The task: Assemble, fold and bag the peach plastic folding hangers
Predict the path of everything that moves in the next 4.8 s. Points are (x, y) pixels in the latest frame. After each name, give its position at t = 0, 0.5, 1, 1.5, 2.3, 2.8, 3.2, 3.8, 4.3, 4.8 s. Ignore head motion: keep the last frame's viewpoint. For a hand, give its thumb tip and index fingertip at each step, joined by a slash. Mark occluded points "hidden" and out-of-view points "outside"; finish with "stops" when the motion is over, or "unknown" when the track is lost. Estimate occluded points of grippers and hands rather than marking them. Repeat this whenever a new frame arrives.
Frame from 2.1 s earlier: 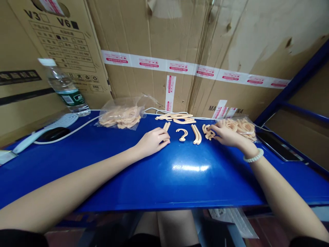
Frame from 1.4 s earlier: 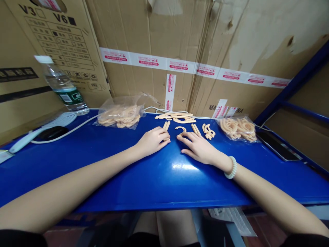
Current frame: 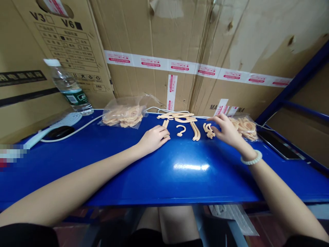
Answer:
peach plastic folding hanger: (182, 115) (182, 115) (182, 115) (182, 115) (183, 111) (189, 134) (188, 146) (182, 139) (184, 144) (174, 161)
left hand: (170, 137)/(169, 137) (170, 137)/(169, 137) (170, 136)/(169, 134) (172, 119)/(173, 116) (176, 112)/(176, 111) (176, 139)/(177, 141) (183, 147)/(182, 139) (173, 134)/(173, 133) (183, 144)/(182, 150) (184, 150)/(186, 152)
right hand: (210, 128)/(205, 123) (209, 137)/(205, 133) (209, 129)/(207, 129) (213, 125)/(210, 125) (214, 126)/(210, 126) (192, 131)/(190, 136) (191, 143)/(194, 145) (199, 131)/(202, 134) (193, 140)/(193, 139) (189, 147)/(187, 148)

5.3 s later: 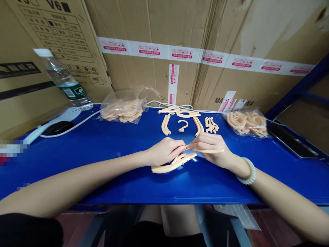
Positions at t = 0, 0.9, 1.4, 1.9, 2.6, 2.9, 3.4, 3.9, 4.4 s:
peach plastic folding hanger: (175, 162) (168, 150) (167, 147) (169, 146) (172, 143) (176, 142) (174, 142) (174, 142) (172, 139)
short peach hanger extension piece: (208, 151) (228, 106) (218, 125) (216, 125) stops
curved peach hanger arm: hidden hidden hidden hidden hidden hidden (202, 130) (205, 131) (214, 129)
left hand: (185, 147)/(180, 155) (183, 137)/(182, 144) (179, 132)/(182, 140) (178, 132)/(183, 135) (174, 121)/(184, 131) (182, 133)/(181, 140) (179, 130)/(176, 138) (179, 129)/(174, 137) (176, 127)/(172, 135)
right hand: (195, 149)/(189, 152) (222, 118)/(218, 112) (220, 124)/(215, 120) (217, 123)/(215, 119) (182, 160)/(177, 160) (182, 156)/(182, 158) (185, 149)/(189, 150) (187, 147)/(190, 152) (190, 145)/(193, 151)

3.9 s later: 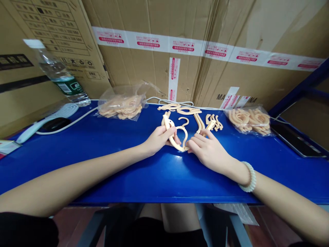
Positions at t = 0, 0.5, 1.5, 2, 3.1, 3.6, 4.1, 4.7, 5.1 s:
peach plastic folding hanger: (175, 140) (172, 136) (173, 136) (174, 136) (179, 133) (179, 133) (186, 139) (184, 141) (174, 152)
curved peach hanger arm: (208, 128) (218, 127) (209, 128) (206, 127) (206, 123) stops
short peach hanger extension piece: hidden hidden hidden hidden hidden (206, 133) (204, 151) (204, 156) (195, 146)
left hand: (180, 127)/(175, 135) (177, 124)/(173, 133) (176, 124)/(174, 133) (178, 138)/(177, 134) (183, 135)/(182, 129) (181, 133)/(182, 128) (179, 141)/(184, 140) (175, 142)/(177, 145) (179, 139)/(176, 142)
right hand: (188, 145)/(191, 150) (192, 143)/(194, 150) (209, 130)/(203, 130) (209, 130)/(206, 131) (195, 141)/(189, 133) (200, 129)/(198, 123) (191, 141)/(192, 146) (188, 146)/(194, 154) (191, 145)/(192, 151)

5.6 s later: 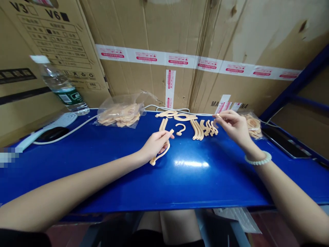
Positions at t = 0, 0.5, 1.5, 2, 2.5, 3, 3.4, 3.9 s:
peach plastic folding hanger: (161, 151) (159, 150) (171, 145) (159, 131) (149, 138) (142, 119) (153, 132) (153, 127)
short peach hanger extension piece: (217, 117) (211, 127) (214, 128) (214, 128) (214, 128) hidden hidden hidden
peach plastic hanger hook: hidden hidden (180, 137) (192, 135) (190, 138) (196, 135) (197, 135) (179, 126)
left hand: (174, 131)/(173, 139) (167, 128)/(167, 132) (170, 128)/(166, 127) (182, 151)/(183, 150) (181, 152)/(178, 155) (165, 132)/(168, 134) (160, 137)/(166, 137) (169, 139)/(173, 136)
right hand: (215, 119)/(213, 120) (214, 128)/(206, 129) (184, 156)/(181, 152) (184, 153)/(186, 150) (184, 158)/(184, 153) (192, 139)/(193, 138) (193, 136)/(192, 135) (178, 133)/(176, 133)

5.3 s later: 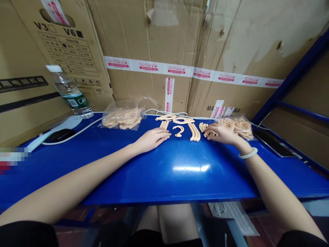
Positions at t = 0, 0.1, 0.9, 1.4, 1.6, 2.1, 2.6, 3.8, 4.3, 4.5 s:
peach plastic folding hanger: (167, 118) (167, 118) (167, 117) (166, 113) (169, 107) (182, 150) (183, 140) (183, 142) (173, 156) (173, 159)
left hand: (167, 138)/(171, 135) (167, 138)/(171, 134) (160, 118)/(162, 118) (158, 110)/(161, 111) (161, 107)/(163, 107) (177, 132)/(180, 129) (182, 137)/(181, 138) (183, 139)/(182, 140) (185, 147)/(184, 153) (184, 146)/(183, 156)
right hand: (208, 137)/(204, 132) (207, 134)/(204, 129) (208, 126)/(204, 125) (209, 125)/(205, 124) (208, 124)/(204, 120) (183, 151)/(181, 151) (182, 144)/(183, 145) (190, 138)/(192, 135) (186, 144)/(186, 145) (186, 145)/(186, 148)

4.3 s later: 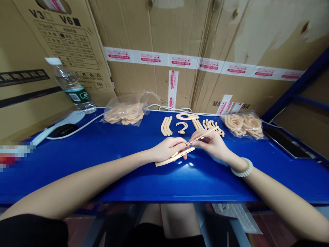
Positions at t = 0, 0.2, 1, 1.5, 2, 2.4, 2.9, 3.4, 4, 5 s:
peach plastic folding hanger: (176, 155) (176, 158) (175, 161) (171, 147) (176, 148) (177, 144) (178, 143) (180, 142) (176, 139) (174, 137)
short peach hanger extension piece: (204, 134) (203, 135) (207, 148) (218, 116) (218, 128) (217, 129) (217, 129) (217, 129) (217, 129) hidden
left hand: (190, 145)/(188, 151) (188, 144)/(186, 154) (189, 146)/(184, 156) (181, 134)/(186, 138) (180, 136)/(185, 133) (179, 135)/(182, 129) (184, 139)/(185, 134) (185, 136)/(185, 138) (180, 131)/(178, 136) (174, 130)/(176, 134)
right hand: (191, 143)/(190, 143) (191, 144)/(190, 146) (196, 144)/(190, 150) (221, 122)/(217, 119) (219, 125)/(216, 124) (189, 151)/(182, 146) (183, 157)/(180, 153) (187, 150)/(184, 151) (192, 145)/(192, 150) (209, 131)/(204, 134)

